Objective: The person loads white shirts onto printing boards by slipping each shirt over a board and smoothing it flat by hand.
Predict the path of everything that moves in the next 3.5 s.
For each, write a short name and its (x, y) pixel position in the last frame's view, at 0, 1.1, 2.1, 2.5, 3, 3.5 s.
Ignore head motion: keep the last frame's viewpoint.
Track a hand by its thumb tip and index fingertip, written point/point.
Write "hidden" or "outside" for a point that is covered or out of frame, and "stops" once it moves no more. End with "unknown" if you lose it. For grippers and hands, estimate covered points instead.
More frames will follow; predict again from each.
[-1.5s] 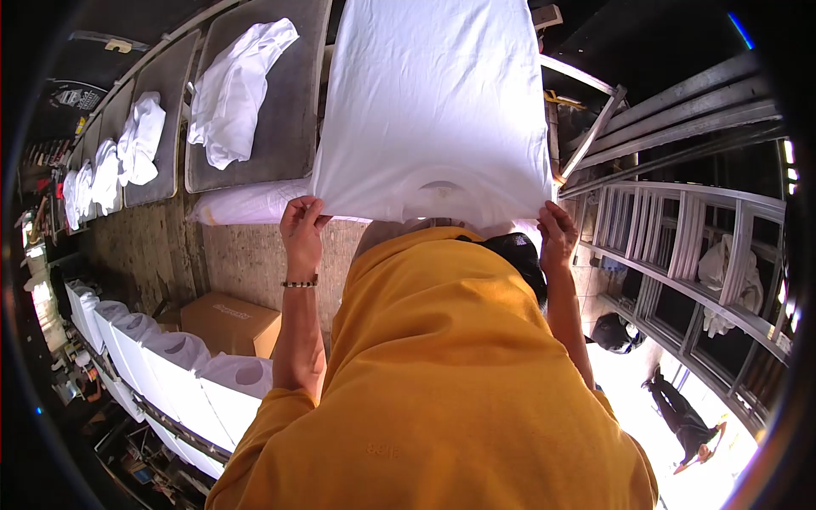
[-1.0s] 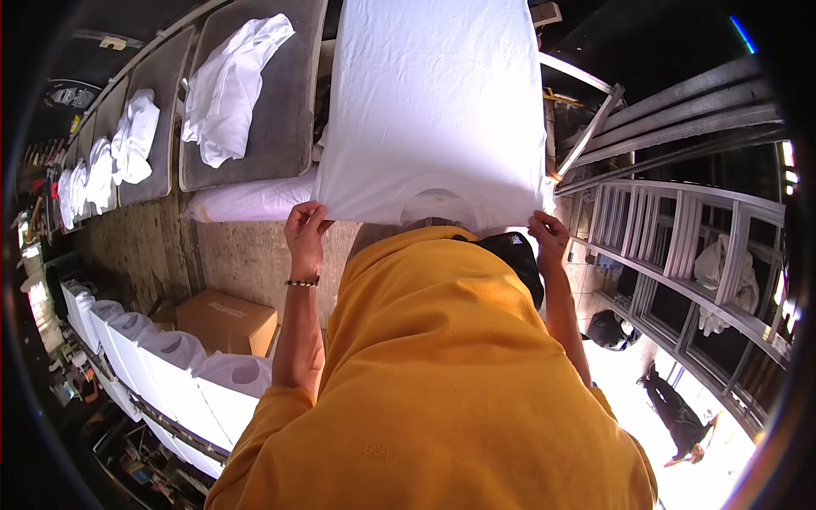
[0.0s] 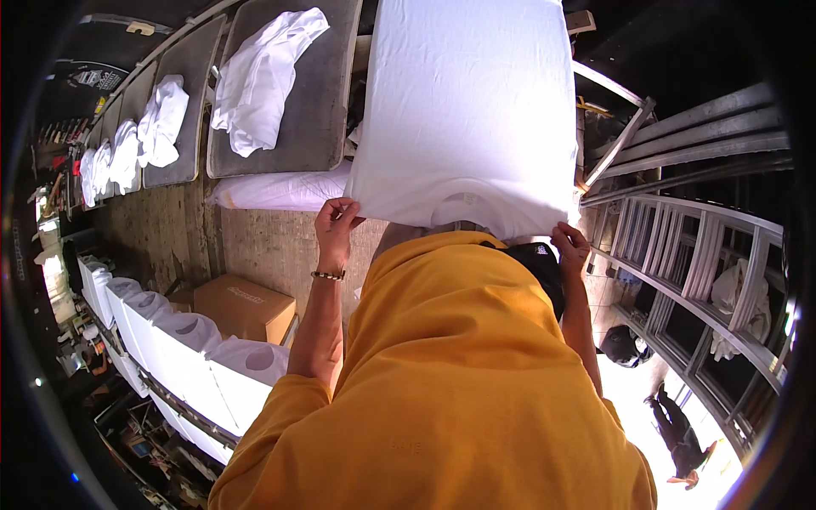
white T-shirt: (469, 105) (475, 92) (453, 86) (469, 85) (484, 89) (478, 88)
right hand: (555, 231)/(559, 223) (553, 225)/(558, 221) (556, 230)/(559, 224) (556, 232)/(562, 215) (574, 232)/(580, 214) (556, 224)/(558, 213)

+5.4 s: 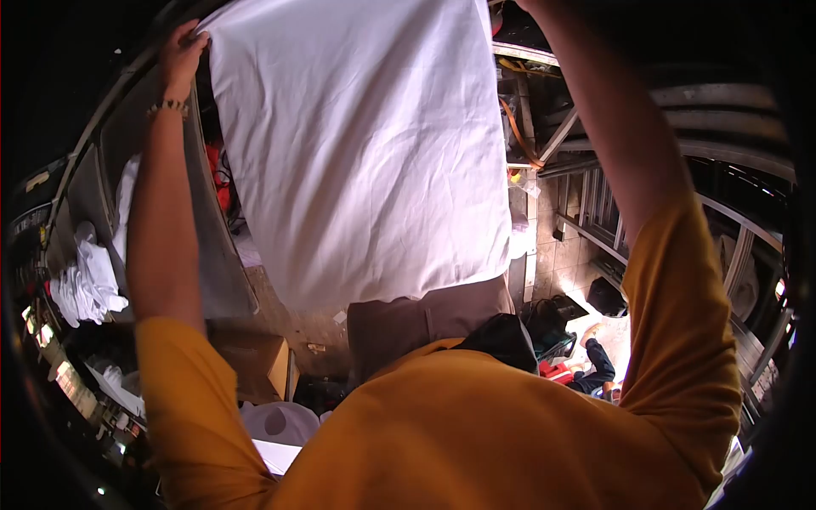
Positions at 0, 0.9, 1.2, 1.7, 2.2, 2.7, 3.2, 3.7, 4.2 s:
white T-shirt: (367, 134) (361, 156) (363, 158) (360, 154) (356, 170) (357, 164) (359, 179) (359, 180) (355, 205)
left hand: (207, 31)/(197, 25) (309, 295)/(315, 281) (287, 295)/(302, 276) (282, 283)/(286, 273) (283, 310)/(291, 290) (284, 315)/(290, 297) (293, 322)/(296, 306) (296, 324)/(289, 321) (295, 340)/(291, 334)
right hand: outside (508, 268)/(523, 266) (506, 259)/(508, 251) (508, 245)/(492, 237) (495, 246)/(461, 245) (513, 245)/(494, 239) (515, 268)/(492, 256) (492, 278)/(502, 276) (496, 302)/(505, 295)

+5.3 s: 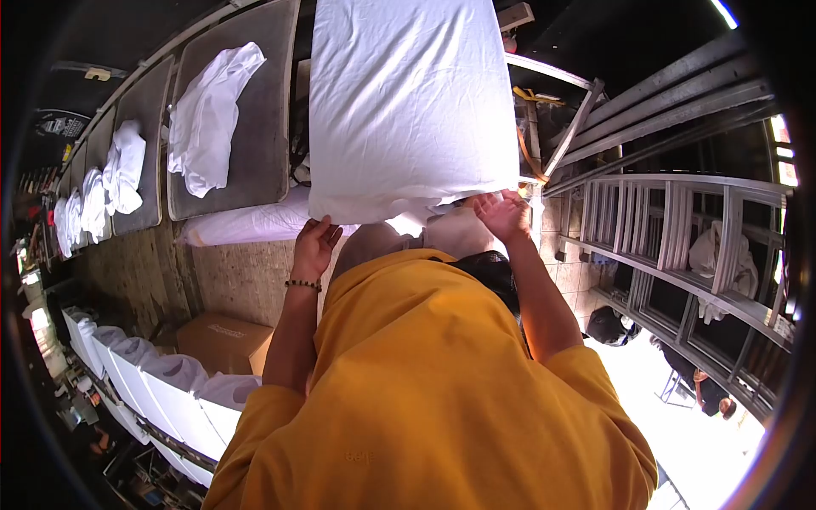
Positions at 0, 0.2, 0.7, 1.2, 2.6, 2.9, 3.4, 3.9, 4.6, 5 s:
left hand: (327, 219)/(323, 219) (326, 213)/(323, 211) (321, 219)/(320, 213) (322, 223)/(321, 215) (318, 232)/(309, 222) (316, 235)/(305, 223) (314, 237)/(302, 225) (312, 239)/(301, 225) (313, 241)/(302, 228) (319, 236)/(310, 225)
right hand: (508, 189)/(495, 183) (520, 179)/(497, 176) (528, 196)/(516, 188) (505, 205)/(509, 199) (517, 221)/(523, 204) (522, 222)/(528, 205) (526, 223)/(531, 206) (526, 227)/(533, 210) (526, 228)/(531, 212) (517, 227)/(522, 210)

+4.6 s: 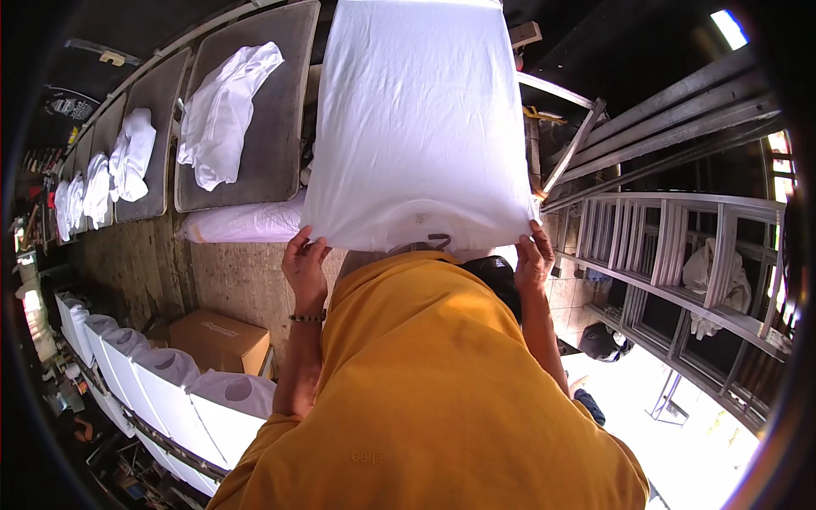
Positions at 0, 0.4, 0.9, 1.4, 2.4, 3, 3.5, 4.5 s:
white T-shirt: (421, 115) (421, 113) (421, 108) (422, 94) (426, 63) stops
left hand: (321, 240)/(311, 227) (327, 236)/(318, 224) (334, 227)/(327, 218) (325, 173)/(320, 168) (385, 61)/(387, 42) outside outside (412, 29)/(393, 6)
right hand: (526, 239)/(532, 223) (517, 238)/(523, 222) (508, 230)/(513, 215) (518, 174)/(517, 175) (486, 59)/(488, 40) outside outside (439, 1)/outside

